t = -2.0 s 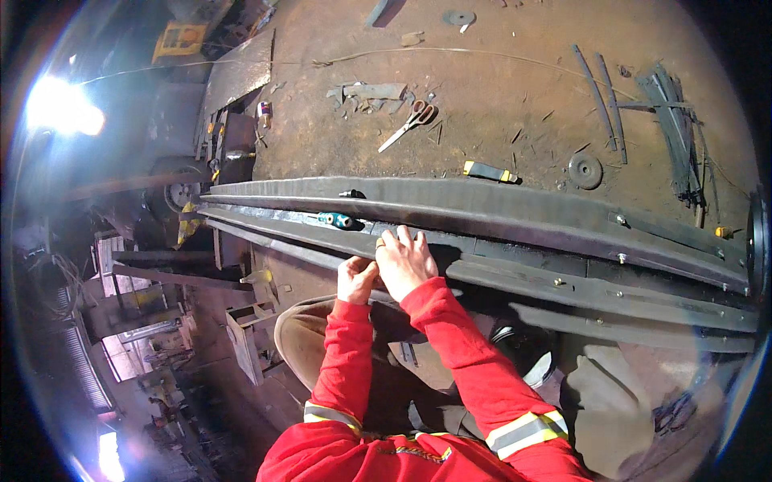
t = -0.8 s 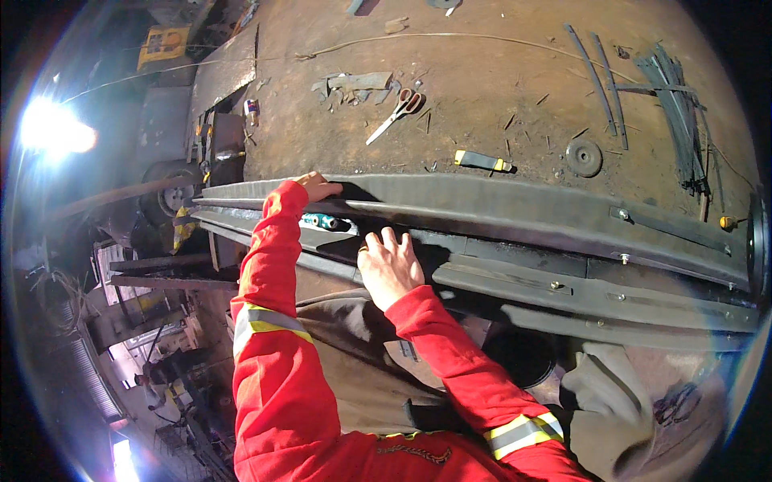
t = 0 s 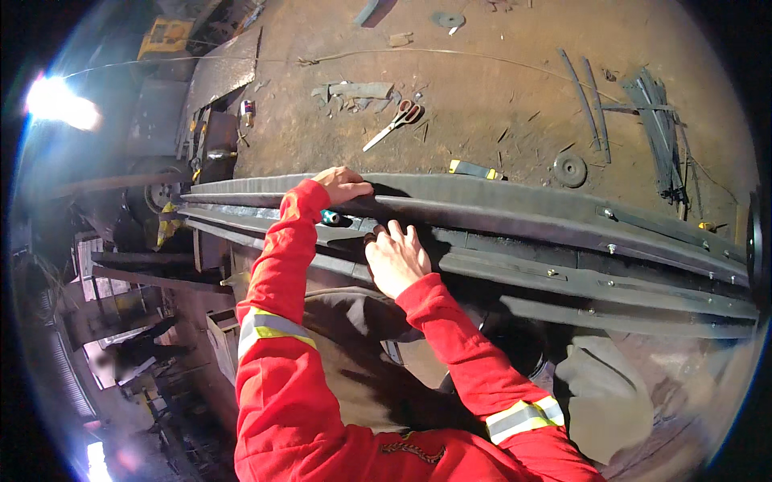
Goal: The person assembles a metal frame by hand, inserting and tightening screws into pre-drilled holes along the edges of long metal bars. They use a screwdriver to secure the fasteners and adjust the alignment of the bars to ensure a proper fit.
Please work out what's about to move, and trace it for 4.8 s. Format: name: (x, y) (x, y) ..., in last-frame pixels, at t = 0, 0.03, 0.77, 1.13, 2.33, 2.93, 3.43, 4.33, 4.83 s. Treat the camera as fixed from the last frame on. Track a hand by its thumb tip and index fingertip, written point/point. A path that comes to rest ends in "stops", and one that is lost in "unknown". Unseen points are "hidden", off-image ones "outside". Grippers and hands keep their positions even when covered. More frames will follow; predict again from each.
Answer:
screwdriver with yellow and black handle: hidden hidden hidden (404, 168) (470, 357) (423, 270) (414, 270) stops
small metal bolt: hidden hidden hidden hidden (498, 309) (541, 264) (545, 267) hidden hidden
left hand: (368, 190)/(364, 193) (368, 188)/(365, 192) (399, 175)/(399, 175) (406, 146)/(394, 150) (483, 343)/(476, 308) (413, 263)/(406, 248) (533, 272)/(529, 268) (541, 268)/(522, 264) (548, 276)/(527, 274)
right hand: (376, 257)/(377, 254) (377, 256)/(377, 253) (389, 255)/(387, 236) (398, 269)/(396, 255) (497, 318)/(505, 302) (529, 271)/(547, 269) (541, 276)/(554, 270) (536, 280)/(540, 277) (534, 278)/(549, 270)

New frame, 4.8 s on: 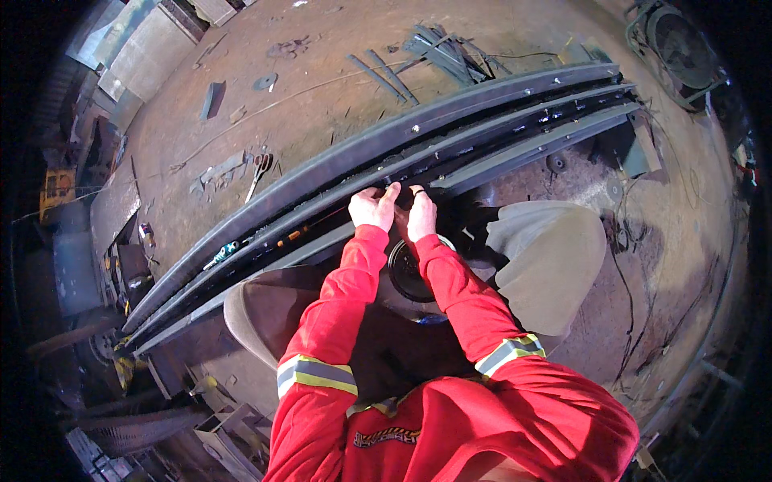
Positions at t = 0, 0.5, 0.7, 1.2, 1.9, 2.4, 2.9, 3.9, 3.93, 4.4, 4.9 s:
right hand: (394, 200)/(403, 190) (390, 200)/(392, 199) (397, 195)/(399, 193) (394, 193)/(398, 192) (390, 193)/(388, 195) (388, 197)/(401, 192) (389, 193)/(394, 195) (386, 196)/(394, 190) (386, 195)/(394, 190) (385, 197)/(390, 195) (390, 194)/(388, 195)

